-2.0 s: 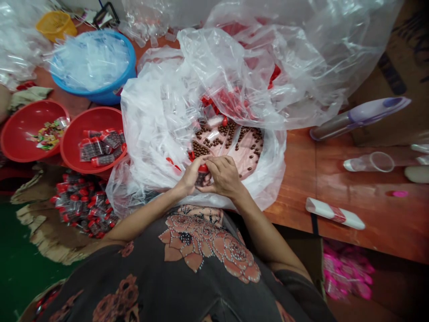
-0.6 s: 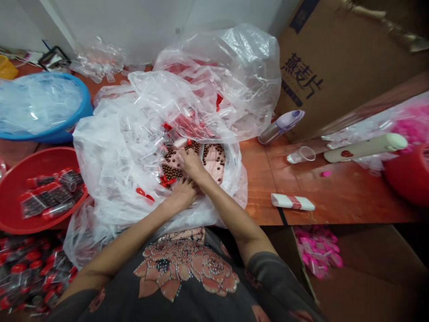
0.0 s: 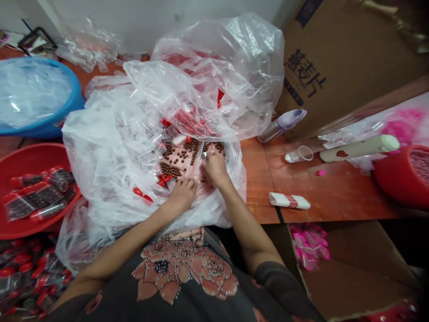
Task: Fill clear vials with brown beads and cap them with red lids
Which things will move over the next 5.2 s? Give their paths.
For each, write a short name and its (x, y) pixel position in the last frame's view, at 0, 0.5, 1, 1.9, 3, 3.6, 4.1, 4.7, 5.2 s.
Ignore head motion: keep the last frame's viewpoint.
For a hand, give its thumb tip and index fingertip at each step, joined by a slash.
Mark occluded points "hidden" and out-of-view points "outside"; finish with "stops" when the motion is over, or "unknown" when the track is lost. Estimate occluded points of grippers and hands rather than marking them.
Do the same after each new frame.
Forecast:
clear plastic vial: (204, 157) (210, 147) (188, 166) (161, 165) (176, 183) (180, 184) (180, 186) (178, 189) (178, 189)
red vial lid: hidden hidden hidden (185, 141) (182, 176) (182, 174) (183, 179) stops
left hand: (196, 195)/(198, 186) (196, 194)/(198, 185) (190, 168)/(190, 159) (163, 170)/(166, 161) (181, 185)/(185, 176) (183, 185)/(182, 168) (182, 188)/(183, 169) (181, 191)/(182, 171) (181, 189)/(183, 174)
right hand: (205, 161)/(206, 156) (207, 148)/(210, 139) (190, 171)/(191, 154) (184, 143)/(182, 142) (184, 185)/(175, 170) (192, 174)/(198, 165) (195, 180)/(183, 177) (192, 184)/(184, 182) (190, 178)/(188, 164)

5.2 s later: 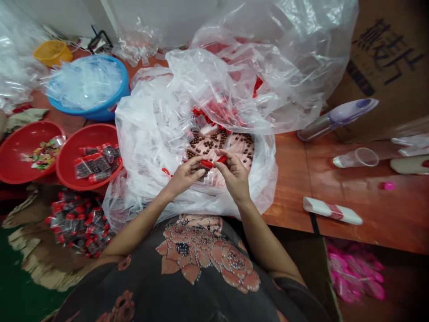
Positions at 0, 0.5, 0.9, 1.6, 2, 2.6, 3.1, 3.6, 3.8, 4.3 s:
red vial lid: (207, 164) (208, 162) (201, 170) hidden hidden hidden hidden hidden hidden hidden
clear plastic vial: hidden hidden hidden hidden hidden hidden (209, 175) (206, 167) (207, 167) (191, 159)
bunch of red lids: hidden hidden hidden hidden hidden (221, 125) (235, 137) stops
left hand: (207, 171)/(209, 158) (204, 163)/(202, 148) (198, 158)/(203, 152) unknown
right hand: (216, 162)/(216, 149) (198, 181)/(204, 153) (195, 184)/(197, 162) (193, 186)/(188, 170) (213, 149)/(203, 145) (219, 131)/(218, 120) (223, 149)/(217, 141) (209, 171)/(207, 166) (210, 168)/(209, 165) (193, 162)/(191, 153)

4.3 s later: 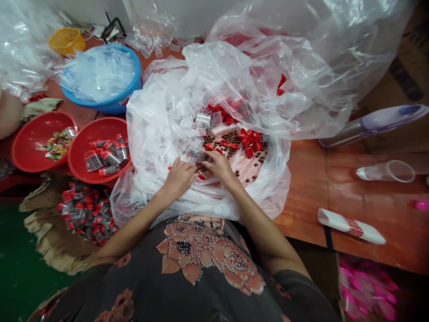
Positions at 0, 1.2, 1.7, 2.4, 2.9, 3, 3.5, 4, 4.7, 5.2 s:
clear plastic vial: (201, 158) (201, 157) (199, 158) (205, 165) (206, 170) (206, 171) (206, 183) (203, 185) (190, 166) hidden
red vial lid: hidden (210, 147) (216, 145) (210, 157) (212, 161) (211, 162) (205, 171) (205, 175) (187, 166) hidden
left hand: (196, 173)/(198, 171) (203, 165)/(205, 152) (202, 163)/(202, 153) (212, 170)/(215, 161) (214, 173)/(216, 169) (213, 173)/(215, 168) (202, 153)/(217, 166) (207, 165)/(214, 175) (182, 157)/(187, 152) (126, 136)/(120, 125)
right hand: (203, 162)/(201, 152) (215, 149)/(208, 145) (218, 152)/(216, 144) (218, 163)/(211, 154) (216, 169)/(212, 158) (213, 173)/(209, 158) (202, 191)/(205, 169) (200, 193)/(203, 165) (195, 188)/(197, 164) (203, 158)/(200, 148)

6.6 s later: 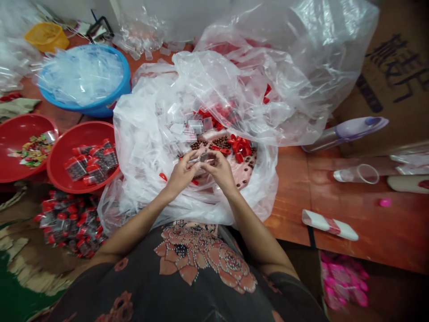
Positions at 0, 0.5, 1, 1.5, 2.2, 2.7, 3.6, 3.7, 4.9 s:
clear plastic vial: (203, 158) (195, 164) (200, 167) (202, 171) (191, 166) (190, 168) (203, 175) (203, 176) (201, 181)
red vial lid: hidden (215, 150) (223, 153) (207, 162) (193, 156) (194, 160) (207, 168) (207, 169) (203, 170)
left hand: (201, 163)/(201, 153) (197, 165)/(198, 157) (202, 169)/(204, 159) (206, 175)/(211, 168) (195, 169)/(196, 160) (194, 172)/(195, 162) (205, 179)/(208, 171) (206, 180)/(208, 173) (198, 172)/(206, 170)
right hand: (200, 163)/(203, 154) (221, 153)/(217, 147) (221, 156)/(220, 149) (211, 167)/(207, 161) (215, 153)/(210, 144) (207, 151)/(203, 151) (213, 172)/(213, 171) (212, 175)/(212, 173) (201, 188)/(209, 161)

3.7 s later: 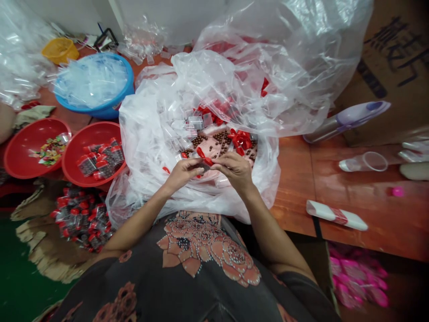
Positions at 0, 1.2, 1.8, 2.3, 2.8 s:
clear plastic vial: (203, 166) (201, 170) (200, 179) (199, 180) hidden
red vial lid: (206, 159) (202, 160) (200, 169) (198, 170) hidden
left hand: (205, 170)/(208, 164) (197, 161)/(205, 160) (200, 162)/(208, 165) (194, 160)/(198, 157) (108, 136)/(120, 135)
right hand: (211, 164)/(211, 163) (202, 178)/(207, 151) (196, 188)/(199, 161) (193, 184)/(194, 164) (200, 164)/(199, 159)

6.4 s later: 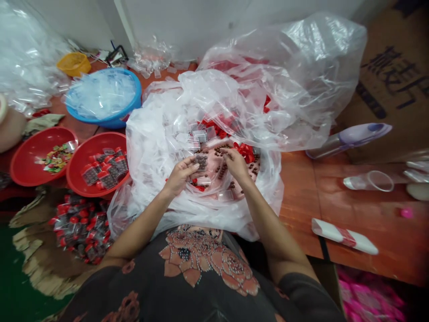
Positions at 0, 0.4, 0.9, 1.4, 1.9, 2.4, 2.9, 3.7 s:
clear plastic vial: (199, 163) (188, 159) (195, 165) (207, 175) (214, 181) (212, 184) (211, 184) (213, 190)
red vial lid: hidden hidden hidden (245, 151) (235, 167) (219, 179) (215, 180) (215, 181)
left hand: (201, 164)/(202, 158) (190, 161)/(191, 155) (194, 158)/(196, 159) (210, 172)/(210, 166) (217, 180)/(219, 172) (218, 185)/(222, 178) (215, 185)/(218, 174) (215, 186)/(210, 167)
right hand: (225, 154)/(218, 149) (218, 146)/(214, 145) (235, 157)/(237, 153) (248, 157)/(249, 150) (241, 166)/(245, 159) (223, 180)/(227, 176) (220, 185)/(218, 178) (206, 196)/(212, 170)

